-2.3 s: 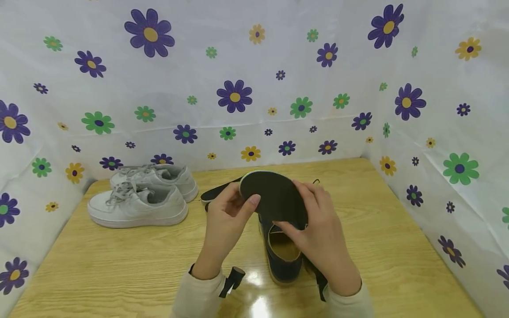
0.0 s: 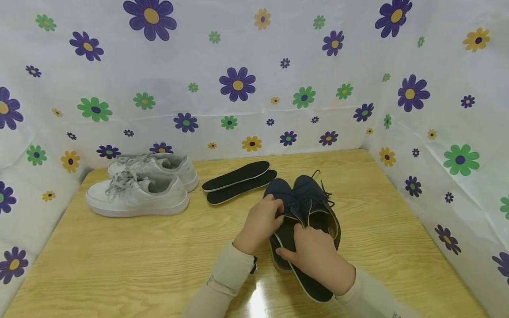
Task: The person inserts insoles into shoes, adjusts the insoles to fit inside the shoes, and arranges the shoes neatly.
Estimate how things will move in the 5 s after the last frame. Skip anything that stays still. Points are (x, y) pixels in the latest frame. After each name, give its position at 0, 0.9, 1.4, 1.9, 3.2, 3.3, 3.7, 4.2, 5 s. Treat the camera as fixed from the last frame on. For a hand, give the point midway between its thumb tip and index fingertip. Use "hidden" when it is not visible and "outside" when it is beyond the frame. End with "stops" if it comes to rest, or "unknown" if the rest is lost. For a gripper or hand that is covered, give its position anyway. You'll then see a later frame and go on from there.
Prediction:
black insole with yellow-blue edge: (297, 258) (288, 239) (288, 237) (287, 238) (286, 229) (286, 227) (284, 228) (288, 234) (293, 225)
left hand: (273, 212) (273, 212) (273, 212) (273, 212) (273, 212) (273, 212) (272, 212) (263, 218) (268, 213)
right hand: (278, 242) (276, 246) (278, 249) (278, 250) (271, 250) (270, 251) (273, 235) (304, 241) (309, 235)

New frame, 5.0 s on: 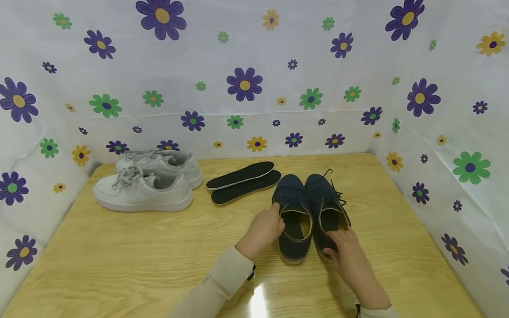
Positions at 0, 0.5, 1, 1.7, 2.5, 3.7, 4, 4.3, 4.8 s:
white right sneaker: (162, 163) (162, 163) (162, 163) (159, 162) (165, 157) (252, 243) (253, 240) (256, 232) (258, 228)
left hand: (271, 214) (271, 214) (191, 164) (188, 160) (192, 159) (239, 286) (246, 283) (254, 275) (258, 258)
right hand: (312, 237) (306, 233) (304, 234) (295, 234) (296, 231) (296, 229) (296, 229) (296, 229) (287, 233)

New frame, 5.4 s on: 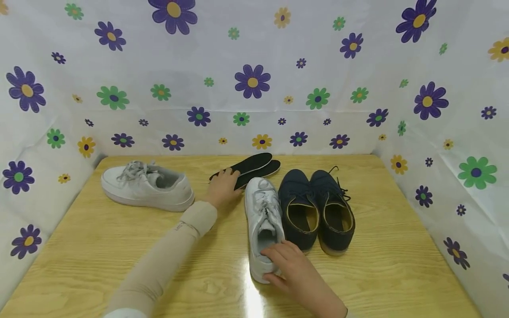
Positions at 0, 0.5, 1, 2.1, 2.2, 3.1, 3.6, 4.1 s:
white right sneaker: (264, 225) (263, 224) (262, 223) (264, 207) (263, 206) (270, 222) stops
black insole with white underside: (244, 165) (241, 165) (233, 169) (227, 172) (227, 172) (236, 159) (236, 175) (267, 188)
black insole with white underside: (254, 173) (254, 173) (254, 173) (238, 178) stops
left hand: (233, 180) (227, 183) (225, 183) (205, 179) (206, 179) (220, 178) (253, 190) (210, 165)
right hand: (255, 258) (255, 259) (255, 255) (252, 238) (253, 236) (252, 230) (268, 202) (292, 201)

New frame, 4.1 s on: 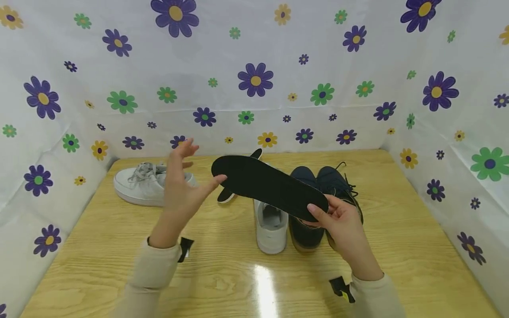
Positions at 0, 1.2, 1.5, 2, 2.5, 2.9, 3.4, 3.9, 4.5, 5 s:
white right sneaker: (271, 219) (271, 219) (271, 219) (269, 207) (268, 206) (269, 206) (268, 205) (267, 207) (266, 206) (266, 199)
black insole with white underside: (270, 185) (283, 188) (300, 196) (321, 229) (308, 234) (291, 222) (281, 215) (268, 212) (273, 228) (268, 208)
left hand: (214, 164) (262, 183) (258, 171) (262, 198) stops
right hand: (297, 198) (266, 186) (281, 184) (297, 206) (286, 218) (275, 210) (271, 206) (256, 203) (258, 210) (256, 231)

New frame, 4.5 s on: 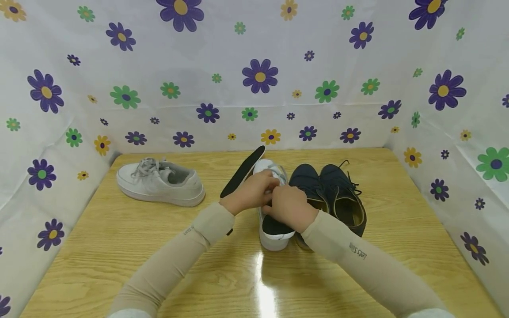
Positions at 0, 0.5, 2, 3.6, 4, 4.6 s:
black insole with white underside: (277, 225) (272, 206) hidden (270, 212) (269, 209) (268, 206)
left hand: (267, 192) (267, 192) (265, 191) (267, 192) (266, 192) (245, 177)
right hand: (261, 208) (261, 229) (264, 205) (267, 212) (267, 214) (265, 219)

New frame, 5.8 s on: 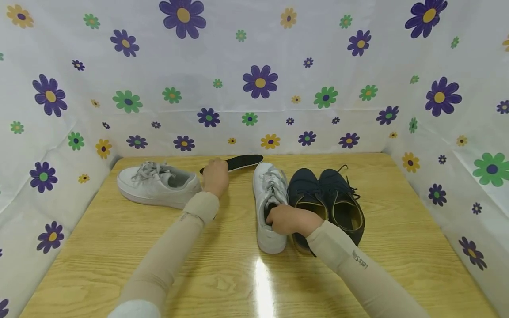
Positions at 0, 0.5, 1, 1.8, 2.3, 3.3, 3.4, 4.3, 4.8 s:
white left sneaker: (159, 186) (159, 186) (154, 186) (170, 184) (233, 211) (239, 212) (239, 212) (237, 206) (236, 220)
black insole with white underside: (232, 164) (228, 168) (226, 169) (226, 169) (226, 169) (228, 166) (228, 167) (224, 155) (237, 152)
left hand: (219, 170) (216, 177) (195, 180) (189, 200) (229, 245) (202, 171) (199, 171) (194, 179) (234, 200)
right hand: (262, 219) (266, 223) (265, 224) (264, 225) (263, 226) (256, 227) (246, 234) (231, 230) (253, 192)

